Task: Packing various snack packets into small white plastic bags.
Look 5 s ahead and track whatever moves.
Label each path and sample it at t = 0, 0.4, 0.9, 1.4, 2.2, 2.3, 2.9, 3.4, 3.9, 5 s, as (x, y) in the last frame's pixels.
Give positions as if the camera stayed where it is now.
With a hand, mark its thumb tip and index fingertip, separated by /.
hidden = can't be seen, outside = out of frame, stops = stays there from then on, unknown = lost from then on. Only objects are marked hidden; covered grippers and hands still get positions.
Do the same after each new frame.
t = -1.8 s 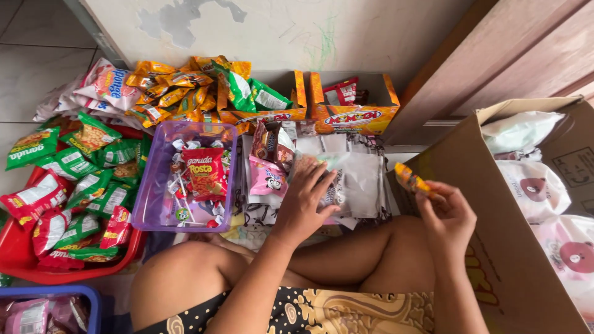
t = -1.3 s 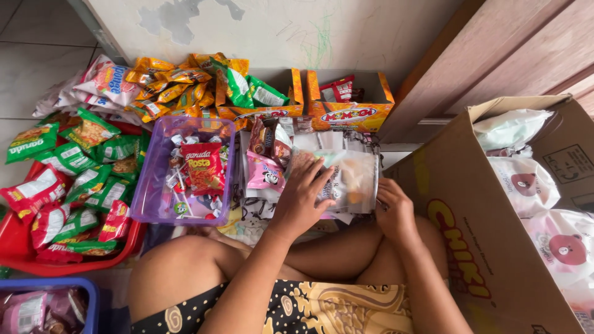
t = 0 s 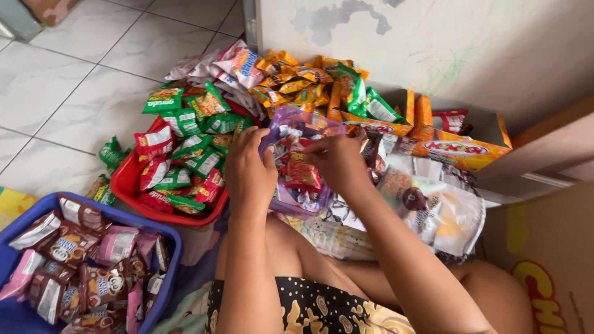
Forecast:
white drawstring bag with bear print: (432, 208) (432, 208) (423, 210) (423, 204) (414, 205) (409, 205) (396, 204) (417, 199) outside outside
brown-wrapped lollipop: hidden (503, 194) (462, 238) hidden hidden hidden hidden hidden hidden hidden
left hand: (270, 150)/(267, 133) (407, 196)/(410, 173) (424, 240)/(445, 194) (475, 196)/(460, 184) (450, 151)/(450, 148) (441, 149)/(442, 147) (411, 138)/(409, 148) (457, 223)/(452, 183) outside (398, 226)/(407, 218)
right hand: (307, 157)/(305, 151) (511, 227)/(517, 216) (458, 235)/(458, 230) (460, 240)/(471, 238) (500, 202)/(502, 201) (498, 201)/(497, 199) (497, 217)/(494, 205) (462, 237)/(496, 209) outside (414, 206)/(427, 192)

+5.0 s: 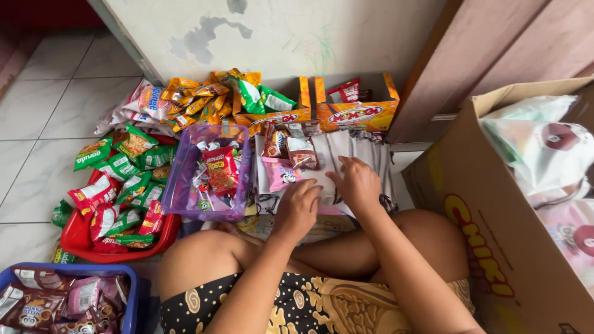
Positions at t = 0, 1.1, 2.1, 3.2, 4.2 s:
red Garuda Rosta packet: (221, 169) (221, 169) (221, 169) (401, 154) (395, 175)
white drawstring bag with bear print: (327, 167) (337, 176) (296, 163) (335, 171) (358, 170)
left hand: (317, 199)/(322, 189) (332, 209)/(317, 176) (244, 178)/(241, 183) (377, 188)/(363, 187) (366, 183)/(365, 185)
right hand: (331, 176)/(339, 160) (366, 181)/(376, 182) (217, 159)/(223, 139) (419, 160)/(432, 149) (411, 172)/(409, 158)

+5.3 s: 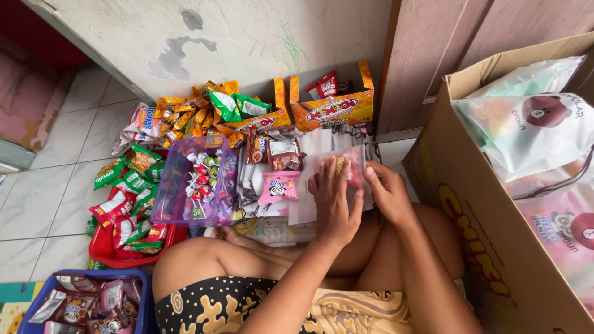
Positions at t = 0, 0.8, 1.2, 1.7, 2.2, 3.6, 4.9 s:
red Garuda Rosta packet: (347, 171) (326, 167) (324, 165) (316, 175) (309, 165) (311, 159) hidden
pink Hello Panda packet: (279, 186) (279, 186) (279, 186) (279, 186) (279, 186) (420, 146) (334, 189)
white drawstring bag with bear print: (327, 186) (327, 184) (329, 178) (328, 181) (322, 177) (327, 169) (326, 174)
left hand: (361, 191)/(347, 162) (359, 205)/(351, 167) (352, 204)/(349, 167) (335, 216)/(332, 183) (319, 204)/(325, 177) (324, 196)/(318, 164) (340, 205)/(334, 169)
right hand: (370, 168)/(357, 163) (354, 178)/(352, 179) (344, 185)/(350, 190) (356, 177)/(354, 187) (335, 188)/(342, 189) (420, 153)/(436, 141) (347, 191)/(345, 182)

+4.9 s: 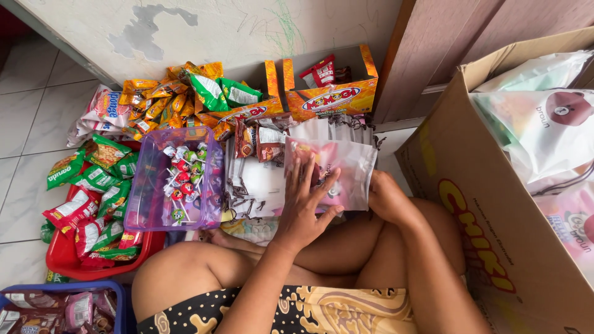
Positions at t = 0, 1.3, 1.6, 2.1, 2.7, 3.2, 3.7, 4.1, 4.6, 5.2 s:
white drawstring bag with bear print: (331, 173) (331, 175) (329, 175) (327, 176) (333, 179) (328, 178) (309, 169) (309, 173) (299, 176) (299, 172)
small orange-brown snack packet: hidden hidden hidden hidden hidden hidden hidden hidden (319, 81) (344, 73)
left hand: (344, 206)/(339, 168) (323, 193)/(309, 155) (324, 195)/(305, 154) (315, 186)/(307, 154) (315, 189)/(308, 158) (319, 188)/(314, 160) (319, 190)/(316, 161) (310, 188)/(311, 160) (278, 188)/(271, 155) (301, 193)/(294, 156)
right hand: (349, 189)/(347, 180) (344, 200)/(346, 179) (340, 199)/(342, 182) (338, 199)/(335, 191) (357, 196)/(344, 185) (345, 196)/(338, 169) (337, 181)/(344, 142) (358, 173)/(358, 138) (359, 154)/(357, 139) (352, 71)/(353, 63)

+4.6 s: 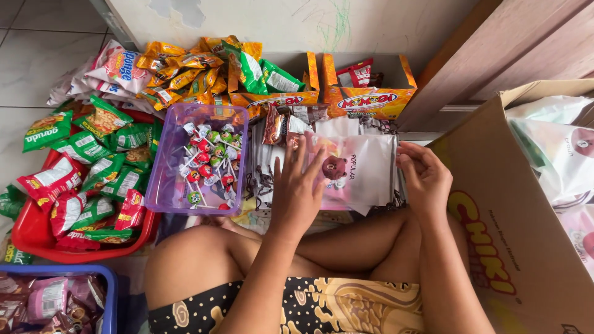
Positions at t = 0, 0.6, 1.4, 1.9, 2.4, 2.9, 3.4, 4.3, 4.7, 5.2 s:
white drawstring bag with bear print: (353, 171) (354, 167) (351, 166) (354, 171) (353, 171) (350, 171) (328, 173) (328, 173) (361, 168) (361, 162)
small orange-brown snack packet: (377, 81) (379, 78) (383, 65) (420, 163) (416, 159) (379, 165) hidden hidden hidden hidden
green lollipop: hidden hidden hidden hidden hidden hidden hidden (377, 139) (406, 176) hidden
left hand: (321, 181)/(324, 147) (343, 188)/(344, 151) (340, 191)/(341, 154) (337, 189)/(342, 155) (335, 190)/(340, 157) (332, 189)/(335, 149) (182, 171)/(163, 150) (245, 153)/(241, 133) (345, 206)/(344, 148) (346, 197)/(340, 146)
right hand: (404, 157)/(405, 143) (385, 77)/(386, 70) (408, 61)/(400, 57) (427, 160)/(433, 151) (424, 158)/(430, 151) (393, 166)/(388, 152) (235, 162)/(223, 148) (373, 150)/(380, 133) (406, 185)/(404, 166) (379, 180)/(378, 157)

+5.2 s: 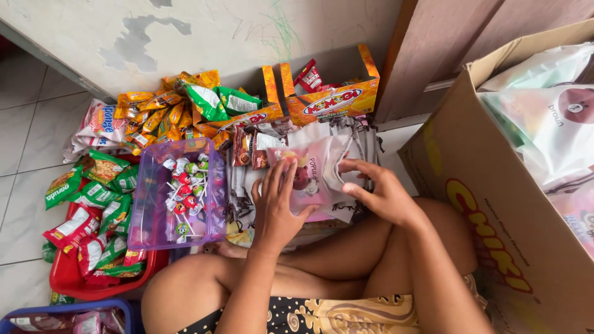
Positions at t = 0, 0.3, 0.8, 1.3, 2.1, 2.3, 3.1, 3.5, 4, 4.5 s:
white drawstring bag with bear print: (314, 174) (318, 174) (328, 171) (325, 169) (308, 188) (305, 188) outside stops
left hand: (317, 208)/(295, 159) (326, 214)/(291, 158) (337, 150)/(315, 129) (332, 107)/(332, 108) (309, 211)/(276, 175) (304, 208)/(275, 173) (572, 290)/outside (312, 226)/(312, 210) (297, 219)/(289, 192) (299, 207)/(271, 179)
right hand: (341, 189)/(340, 163) (350, 171)/(349, 170) (366, 166)/(371, 156) (376, 159)/(377, 149) (335, 190)/(341, 169) (323, 199)/(336, 175) outside (580, 223)/outside (326, 186)/(330, 161) (353, 151)/(346, 134)

